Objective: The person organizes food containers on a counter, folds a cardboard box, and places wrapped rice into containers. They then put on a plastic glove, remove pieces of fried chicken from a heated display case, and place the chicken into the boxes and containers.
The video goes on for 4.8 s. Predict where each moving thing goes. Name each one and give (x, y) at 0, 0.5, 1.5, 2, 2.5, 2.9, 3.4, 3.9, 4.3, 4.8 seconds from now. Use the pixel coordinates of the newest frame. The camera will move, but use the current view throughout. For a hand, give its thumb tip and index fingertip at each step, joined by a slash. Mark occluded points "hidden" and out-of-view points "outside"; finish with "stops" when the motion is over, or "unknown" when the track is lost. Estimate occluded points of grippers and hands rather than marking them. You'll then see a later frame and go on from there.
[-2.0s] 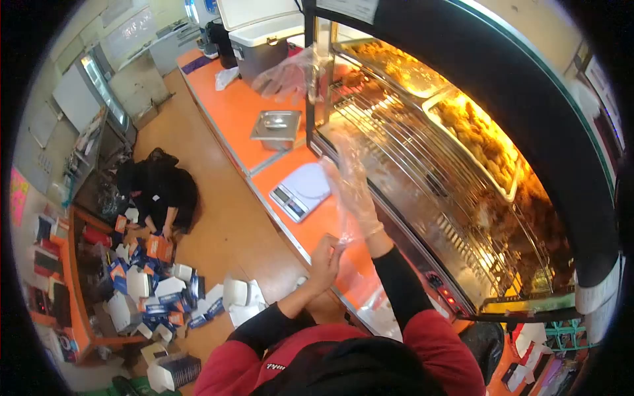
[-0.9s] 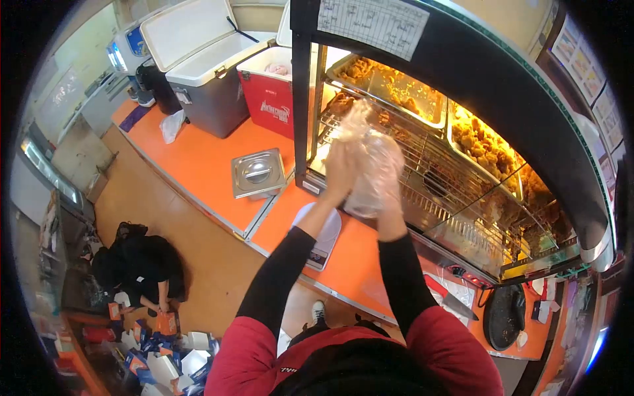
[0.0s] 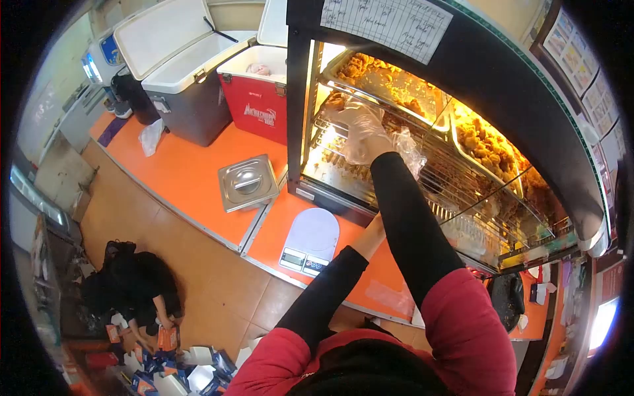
fried chicken piece: (337, 103) (334, 106) (435, 172) (499, 217) (505, 240) (529, 281) (542, 270) (535, 266) stops
fried chicken piece: hidden hidden (423, 211) (479, 246) (493, 263) (522, 297) (537, 273) (536, 271) (533, 274) (540, 272)
spare clear plastic glove: (408, 153) (408, 155) (363, 136) (333, 124) (325, 131) hidden hidden hidden hidden hidden
left hand: (411, 205)/(409, 189) (413, 204)/(409, 186) (380, 166)/(365, 150) (328, 134)/(307, 121) (307, 138)/(290, 130) (392, 231)/(381, 227) (442, 274)/(432, 272) (445, 287)/(433, 287) (445, 297)/(434, 299) (445, 309)/(434, 311)
right hand: (330, 112)/(337, 111) (332, 121)/(342, 110) (490, 190)/(454, 176) (528, 232)/(506, 219) (532, 249)/(517, 238) (547, 288)/(539, 281) (548, 272)/(546, 270) (547, 262)/(544, 263) (545, 266)/(543, 267) (547, 271)/(546, 271)

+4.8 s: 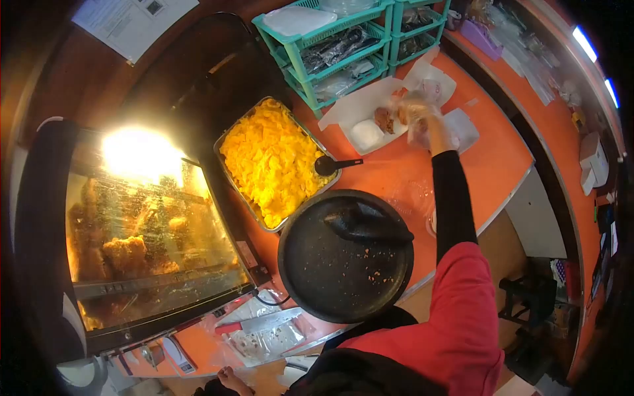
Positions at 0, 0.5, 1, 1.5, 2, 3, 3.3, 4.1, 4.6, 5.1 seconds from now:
fried chicken piece: (383, 120) (383, 120) (383, 120) (383, 120) (381, 112) (290, 338) (241, 388) (151, 375) (118, 363) (105, 325)
fried chicken piece: (404, 115) (462, 76) (442, 81) (440, 87) (440, 87) hidden hidden hidden hidden hidden
spare clear plastic glove: hidden hidden hidden hidden (311, 363) outside outside outside outside outside
left hand: (226, 367)/(226, 368) (252, 361)/(249, 359) (286, 368)/(286, 368) (312, 370)/(306, 372) (327, 371)/(323, 375) outside outside outside (186, 388)/(189, 391) (186, 387)/(189, 390)
right hand: (404, 112)/(405, 112) (465, 85)/(466, 83) (444, 78)/(443, 76) (421, 97)/(419, 96) (383, 116)/(381, 102) (275, 338)/(270, 334) (224, 389)/(227, 387) (124, 364)/(123, 362) (121, 371)/(118, 365) (104, 330)/(105, 323)

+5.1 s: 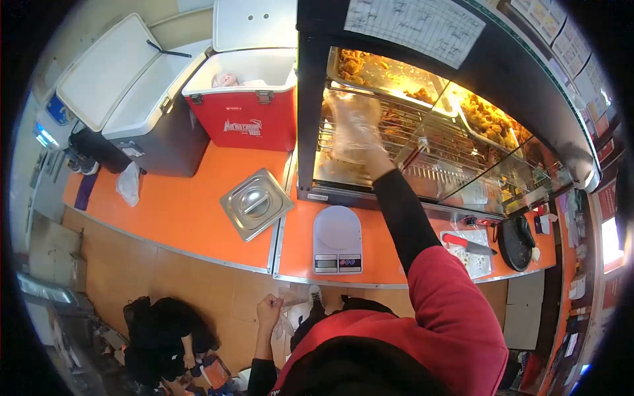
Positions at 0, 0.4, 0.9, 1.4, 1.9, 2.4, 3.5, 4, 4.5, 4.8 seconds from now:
fried chicken piece: hidden hidden (397, 123) (480, 259) (521, 319) (553, 264) hidden (531, 200) stops
spare clear plastic glove: (290, 309) (271, 307) (294, 289) (394, 191) (397, 218) (398, 232) stops
left hand: (281, 298)/(275, 305) (265, 297)/(260, 304) (286, 274)/(280, 281) (383, 215)/(377, 213) (399, 238)/(386, 232) (526, 253)/(521, 246) (531, 275)/(522, 272) (510, 277)/(503, 271) (496, 284)/(489, 276) (467, 283)/(458, 273)
right hand: (335, 102)/(345, 101) (402, 106)/(416, 105) (394, 116)/(403, 101) (474, 268)/(488, 250) (524, 321)/(523, 314) (560, 265)/(555, 260) (536, 209)/(536, 210) (533, 237)/(532, 237) (513, 255)/(512, 254) (493, 267)/(490, 264)

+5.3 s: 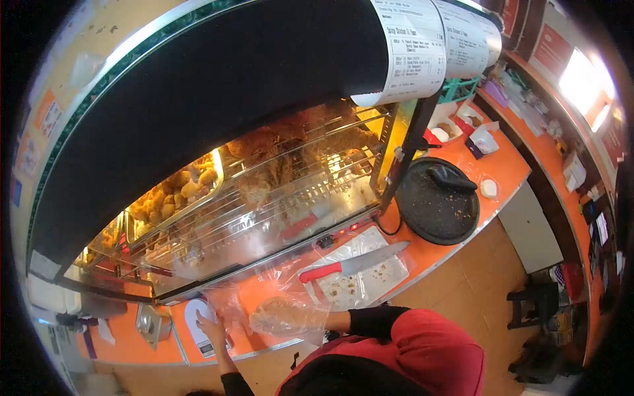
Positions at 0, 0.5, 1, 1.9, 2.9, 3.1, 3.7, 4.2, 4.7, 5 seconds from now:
spare clear plastic glove: (230, 309) (223, 308) (128, 295) (121, 289) (104, 318) (113, 317) stops
sliding glass door: (198, 238) (198, 238) (190, 232) (185, 226) (141, 269) (152, 252) stops
sliding glass door: (307, 183) (307, 183) (307, 183) (307, 183) (307, 183) (307, 183) (304, 188) (214, 227) (186, 242) (186, 242)
left hand: (222, 315)/(198, 312) (212, 306)/(208, 305) (127, 304)/(125, 304) (107, 290)/(105, 289) (102, 321)/(94, 324) (186, 352)/(185, 353) (312, 313)/(310, 311) (360, 308)/(356, 309) (354, 345)/(352, 351) (353, 352)/(351, 357)
right hand: (268, 327)/(258, 318) (310, 316)/(312, 311) (169, 307)/(162, 271) (176, 313)/(165, 276) (141, 319)/(135, 309) (222, 289)/(219, 283) (385, 174)/(390, 179) (291, 223)/(299, 223) (298, 271)/(296, 261) (393, 276)/(390, 275)

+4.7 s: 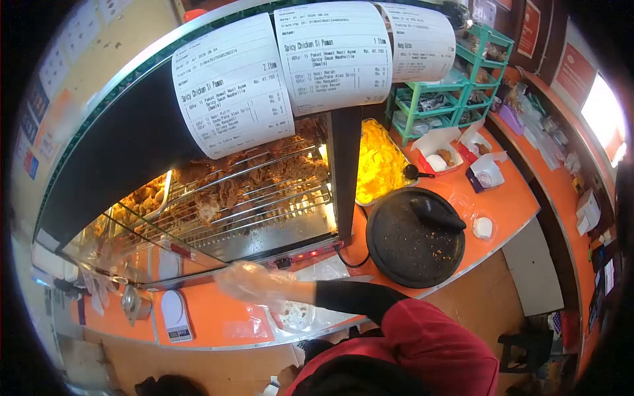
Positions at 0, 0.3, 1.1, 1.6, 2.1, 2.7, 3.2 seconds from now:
breaded chicken cutlet: hidden hidden hidden hidden (197, 160) (263, 254) (306, 302)
right hand: (230, 286)/(229, 277) (332, 311)/(333, 309) (303, 266)/(305, 262) (218, 175)/(219, 157) (198, 150)/(199, 134) (196, 192)/(182, 170) (312, 304)/(306, 293)

